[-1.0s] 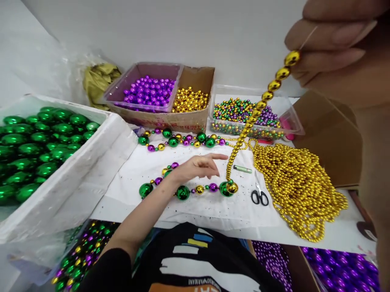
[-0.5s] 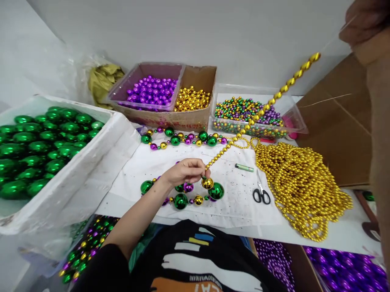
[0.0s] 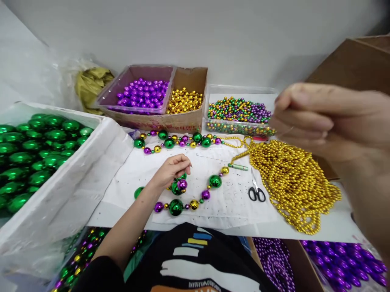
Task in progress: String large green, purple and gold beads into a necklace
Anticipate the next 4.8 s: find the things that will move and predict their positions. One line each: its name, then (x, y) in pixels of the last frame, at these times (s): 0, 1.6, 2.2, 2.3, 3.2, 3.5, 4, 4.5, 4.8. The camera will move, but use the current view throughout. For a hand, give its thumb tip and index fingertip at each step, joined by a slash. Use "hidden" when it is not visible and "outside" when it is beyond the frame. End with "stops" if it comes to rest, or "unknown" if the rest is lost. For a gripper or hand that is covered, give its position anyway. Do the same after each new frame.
green, purple and gold bead necklace: (194, 199) (192, 199) (195, 191) (195, 191) (193, 193) (193, 194) (192, 194) stops
black-handled scissors: (255, 188) (255, 188) (255, 188) (255, 188) (242, 191) (229, 181) (244, 175) (258, 197) (258, 200)
left hand: (192, 162)/(189, 166) (209, 170)/(209, 174) (222, 149)/(218, 153) (222, 154)/(217, 158) (209, 161)/(204, 165) (208, 162)/(203, 166) (205, 163)/(201, 167) (207, 162)/(203, 167) (204, 159)/(200, 164)
right hand: (287, 95)/(271, 109) (304, 112)/(289, 124) (221, 139)/(222, 144) (227, 142)/(228, 149) (249, 200)/(243, 191) (236, 183)/(222, 182) (244, 180)/(241, 174) (261, 204)/(259, 196) (261, 204)/(260, 198)

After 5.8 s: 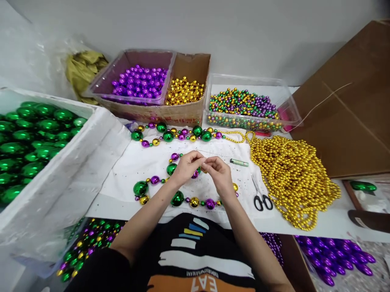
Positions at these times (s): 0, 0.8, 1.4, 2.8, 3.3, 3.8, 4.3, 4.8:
left hand: (208, 159)/(204, 163) (207, 168)/(206, 172) (201, 169)/(199, 173) (198, 176)/(202, 170) (205, 173)/(203, 177) (202, 169)/(200, 170) (206, 179)/(206, 179) (202, 176)/(199, 178)
right hand: (201, 163)/(204, 161) (209, 168)/(211, 173) (215, 171)/(216, 175) (202, 181)/(201, 186) (203, 177)/(205, 179) (203, 180)/(201, 185) (204, 180)/(205, 180) (212, 174)/(209, 178)

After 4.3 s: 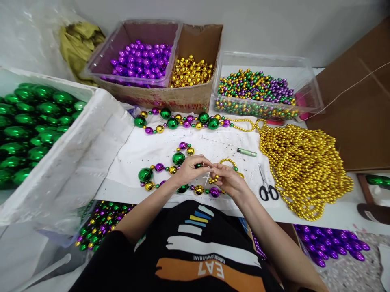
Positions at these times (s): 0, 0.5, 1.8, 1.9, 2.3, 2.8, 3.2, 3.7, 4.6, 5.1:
green, purple and gold bead necklace: (189, 182) (188, 183) (189, 181) (189, 182) (189, 182) (191, 183) (191, 183) (190, 180) (188, 173) (188, 172)
left hand: (213, 168)/(212, 168) (209, 165)/(205, 167) (198, 172)/(196, 174) (197, 173)/(196, 174) (197, 171)/(196, 174) (196, 167)/(195, 173) (194, 167)/(195, 174) (199, 173)/(202, 176) (191, 170)/(190, 175) (192, 173)/(188, 179)
right hand: (211, 169)/(211, 169) (218, 163)/(216, 167) (202, 167)/(201, 169) (203, 168)/(201, 171) (204, 174)/(203, 174) (201, 171)/(198, 170) (200, 170)/(200, 172) (205, 174)/(207, 174) (216, 167)/(220, 171) (207, 175)/(211, 180)

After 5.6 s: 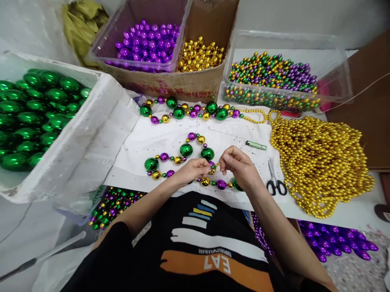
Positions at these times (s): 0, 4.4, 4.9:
green, purple and gold bead necklace: (195, 162) hidden (224, 157)

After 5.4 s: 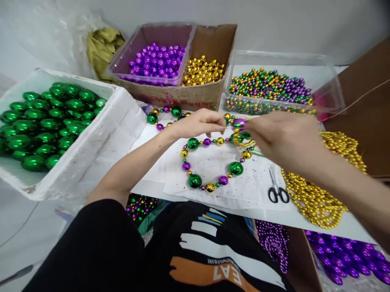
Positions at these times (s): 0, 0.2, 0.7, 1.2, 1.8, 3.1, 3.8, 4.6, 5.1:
green, purple and gold bead necklace: (216, 158) (212, 158) (207, 162) (206, 165) (205, 164) (217, 161) (200, 174) (204, 172) (206, 194)
left hand: (224, 131)/(221, 135) (200, 136)/(198, 139) (187, 144)/(185, 147) (189, 153)/(187, 157) (191, 152)/(191, 157) (210, 154)/(204, 163) (190, 120)/(182, 140) (187, 193)/(182, 205) (188, 237)/(181, 254)
right hand: (245, 129)/(245, 139) (214, 137)/(213, 141) (197, 146)/(197, 151) (193, 153)/(195, 155) (200, 153)/(200, 156) (255, 157)/(253, 170) (258, 120)/(261, 144) (240, 187)/(242, 202) (267, 238)/(268, 261)

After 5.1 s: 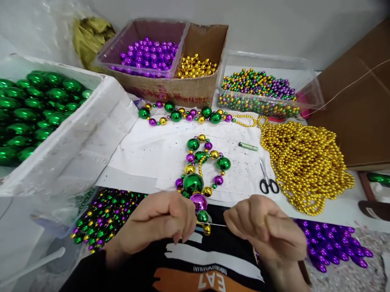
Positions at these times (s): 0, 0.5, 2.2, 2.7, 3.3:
green, purple and gold bead necklace: (199, 174) (203, 210) (188, 169) (189, 139) (191, 88)
right hand: (260, 212)/(262, 235) outside (257, 48)/(243, 94) unknown

